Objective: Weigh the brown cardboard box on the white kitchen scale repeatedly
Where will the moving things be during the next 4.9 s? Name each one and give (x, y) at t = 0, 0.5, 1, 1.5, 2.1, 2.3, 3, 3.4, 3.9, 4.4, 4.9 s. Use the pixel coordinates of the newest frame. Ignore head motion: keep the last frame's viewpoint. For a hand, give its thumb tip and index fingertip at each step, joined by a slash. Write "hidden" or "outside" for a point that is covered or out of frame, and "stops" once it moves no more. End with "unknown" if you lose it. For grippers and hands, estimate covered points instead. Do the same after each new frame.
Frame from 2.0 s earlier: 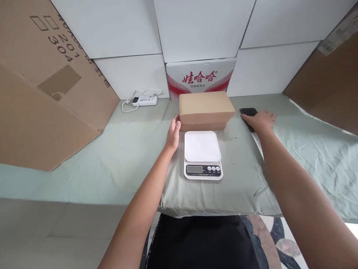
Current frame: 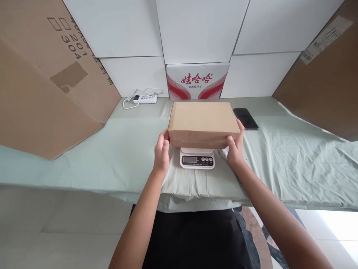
brown cardboard box: (203, 124) (203, 124) (203, 124) (202, 123) (202, 124) (202, 123) (204, 95) (200, 109) (200, 108) (202, 100) (205, 125)
left hand: (166, 138)/(171, 128) (166, 138)/(173, 128) (167, 138)/(172, 128) (167, 137)/(172, 128) (167, 137)/(171, 128) (167, 138)/(171, 129) (171, 107)/(178, 107) (171, 111)/(176, 110) (170, 111)/(175, 111) (171, 113)/(177, 109) (167, 143)/(176, 132)
right hand: (226, 137)/(233, 119) (226, 137)/(232, 119) (226, 137)/(232, 118) (226, 136)/(232, 118) (226, 138)/(231, 119) (227, 137)/(231, 119) (231, 107)/(231, 92) (222, 111)/(222, 105) (222, 113)/(222, 109) (221, 115)/(226, 102) (227, 142)/(235, 128)

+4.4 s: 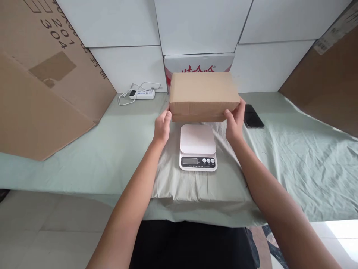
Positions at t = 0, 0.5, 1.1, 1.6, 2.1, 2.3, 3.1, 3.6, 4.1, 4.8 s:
brown cardboard box: (204, 96) (207, 124) (206, 125) (205, 125) (206, 124) (206, 124) (212, 92) (201, 105) stops
left hand: (169, 111)/(176, 106) (165, 144)/(175, 131) (156, 140)/(163, 126) (160, 141)/(168, 128) (162, 143)/(173, 130) (162, 143)/(174, 130) (163, 114)/(174, 105) (173, 112)/(178, 112) (143, 106)/(153, 103) (169, 111)/(176, 109)
right hand: (225, 113)/(230, 98) (232, 143)/(240, 128) (255, 135)/(256, 126) unknown

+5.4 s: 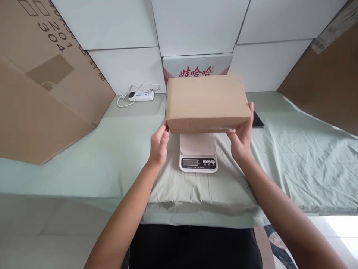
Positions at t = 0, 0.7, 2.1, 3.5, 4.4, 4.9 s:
brown cardboard box: (207, 103) (206, 124) (206, 124) (207, 120) (199, 105) (200, 105)
left hand: (166, 129)/(172, 115) (166, 147)/(172, 130) (157, 141)/(162, 126) (166, 144)/(173, 126) (172, 110)/(177, 108) (165, 108)/(167, 106)
right hand: (227, 131)/(243, 103) (239, 139)/(240, 121) (241, 122)/(258, 118) (231, 143)/(235, 122) (214, 115)/(224, 99) (221, 113)/(229, 99)

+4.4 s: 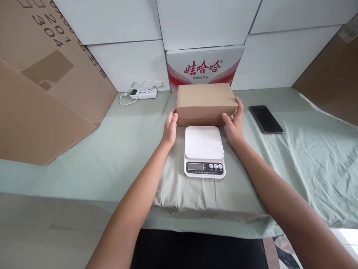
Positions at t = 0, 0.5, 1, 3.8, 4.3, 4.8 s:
brown cardboard box: (205, 104) (206, 104) (206, 104) (216, 127) stops
left hand: (176, 110)/(181, 107) (168, 108)/(171, 105) (177, 111)/(182, 107) (167, 154)/(171, 128) (168, 155)/(173, 128) (172, 155)/(178, 129)
right hand: (221, 115)/(233, 97) (229, 113)/(239, 98) (225, 114)/(235, 96) unknown

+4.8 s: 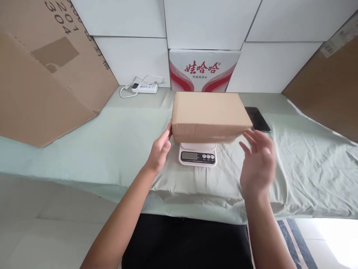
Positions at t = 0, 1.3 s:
left hand: (169, 139)/(176, 120) (166, 129)/(174, 116)
right hand: (257, 141)/(250, 127) (253, 121)/(233, 111)

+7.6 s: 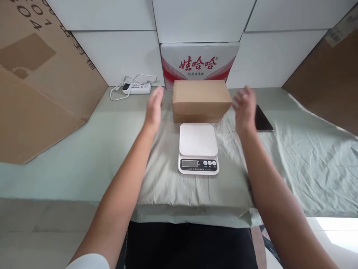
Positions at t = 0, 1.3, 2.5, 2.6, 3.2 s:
brown cardboard box: (201, 100) (208, 122) (201, 99) stops
left hand: (165, 91)/(167, 88) (161, 136)/(171, 124) (170, 103)/(179, 103) (170, 102)/(178, 102) (163, 102)/(170, 99)
right hand: (247, 89)/(242, 80) (245, 142)/(255, 110) (224, 107)/(227, 90) (224, 106)/(227, 90) (230, 107)/(229, 94)

